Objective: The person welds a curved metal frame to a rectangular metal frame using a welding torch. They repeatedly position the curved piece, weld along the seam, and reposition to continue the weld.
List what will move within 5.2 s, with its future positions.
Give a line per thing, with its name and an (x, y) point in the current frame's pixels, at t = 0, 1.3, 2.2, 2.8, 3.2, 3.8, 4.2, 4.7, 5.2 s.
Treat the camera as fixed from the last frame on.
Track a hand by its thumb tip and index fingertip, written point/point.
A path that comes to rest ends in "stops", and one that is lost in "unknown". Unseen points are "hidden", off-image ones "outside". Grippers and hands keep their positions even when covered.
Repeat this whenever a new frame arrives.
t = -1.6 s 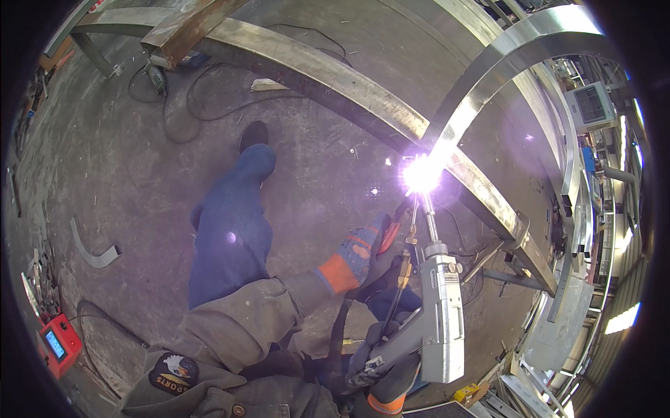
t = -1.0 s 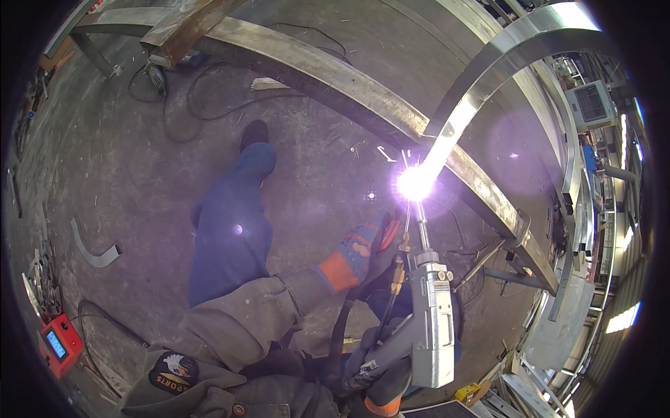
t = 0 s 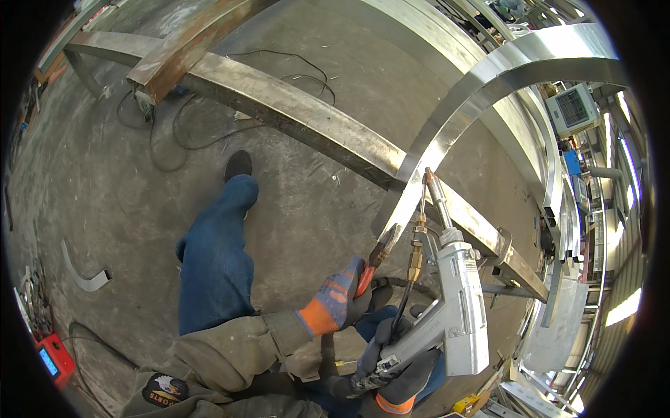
silver handheld welding torch: (459, 286) (457, 279) (447, 291) (439, 301) (440, 315) (466, 286) (468, 274) (465, 271) (458, 277)
curved square steel tube: (476, 92) (476, 95) (473, 97) (473, 99) (474, 98) (471, 116) stops
red-handled pliers: (371, 271) (373, 270) (373, 270) (373, 270) (374, 270) (367, 290) stops
left hand: (368, 293)/(364, 267) (374, 294)/(370, 274) (379, 294)/(368, 274) (372, 293)/(368, 271) (366, 294)/(365, 273) (363, 315)/(360, 289) (363, 312)/(360, 293) stops
right hand: (441, 349)/(385, 328) (435, 350)/(400, 309) (428, 354)/(377, 339) (417, 361)/(374, 347) (428, 368)/(386, 345) (434, 351)/(390, 318) (436, 340)/(395, 311) (434, 339)/(397, 310) (440, 342)/(393, 312)

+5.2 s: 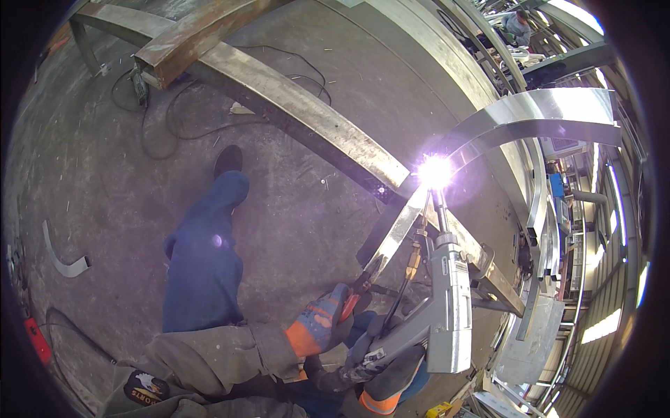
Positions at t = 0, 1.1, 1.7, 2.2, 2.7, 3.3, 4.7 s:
silver handheld welding torch: (448, 287) (434, 300) (430, 319) (415, 324) (422, 316) (421, 316) (410, 320)
curved square steel tube: (468, 140) (467, 139) (466, 138) (429, 193) stops
red-handled pliers: (355, 298) (355, 296) (351, 296) (318, 342) stops
left hand: (351, 317)/(348, 300) (353, 317)/(350, 301) (346, 321)/(345, 300) (318, 365)/(316, 352) stops
right hand: (430, 347)/(383, 318) (409, 355)/(367, 332) (403, 371)/(371, 339) (390, 368)/(354, 348) (395, 362)/(361, 340) (395, 362)/(362, 338) (386, 365)/(363, 339)

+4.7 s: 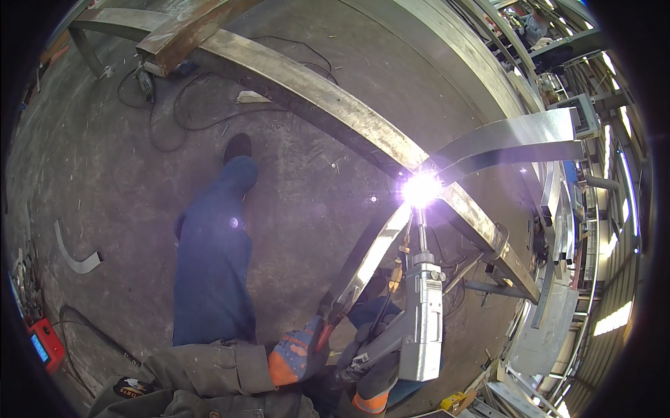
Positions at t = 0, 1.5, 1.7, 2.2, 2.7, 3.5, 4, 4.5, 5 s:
silver handheld welding torch: (423, 301) (443, 309) (442, 305) (440, 300) (437, 299) (425, 308) (418, 312) (427, 325) (440, 302)
curved square steel tube: (438, 171) (436, 163) (434, 165) (435, 165) (438, 164) (438, 164) (435, 165) (434, 162) (436, 132)
red-handled pliers: (329, 329) (326, 328) (326, 328) (327, 328) (326, 329) (327, 329) (327, 328) (328, 328) (338, 306)
left hand: (326, 348)/(329, 333) (327, 351)/(325, 333) (326, 349)/(327, 333) (329, 353)/(327, 334) (325, 350)/(328, 335) (326, 350)/(330, 332) (327, 345)/(330, 333) (326, 352)/(330, 331) (335, 331)/(338, 322)
right hand: (397, 348)/(375, 321) (414, 359)/(397, 323) (416, 355)/(394, 320) (418, 349)/(382, 326) (414, 349)/(377, 329) (399, 356)/(382, 324) (395, 361)/(370, 334) (399, 364)/(374, 337) (424, 350)/(397, 320)

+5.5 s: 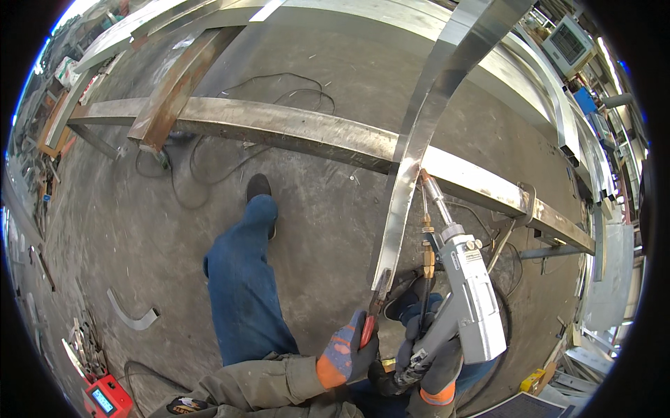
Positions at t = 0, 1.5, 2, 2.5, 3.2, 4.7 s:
silver handheld welding torch: (467, 280) (465, 294) (466, 289) (463, 294) (462, 300) (460, 300)
right hand: (456, 341)/(429, 308) (454, 351)/(423, 325) (456, 350)/(423, 323) (453, 353)/(421, 328) (448, 356)/(417, 334) (448, 356)/(417, 334)

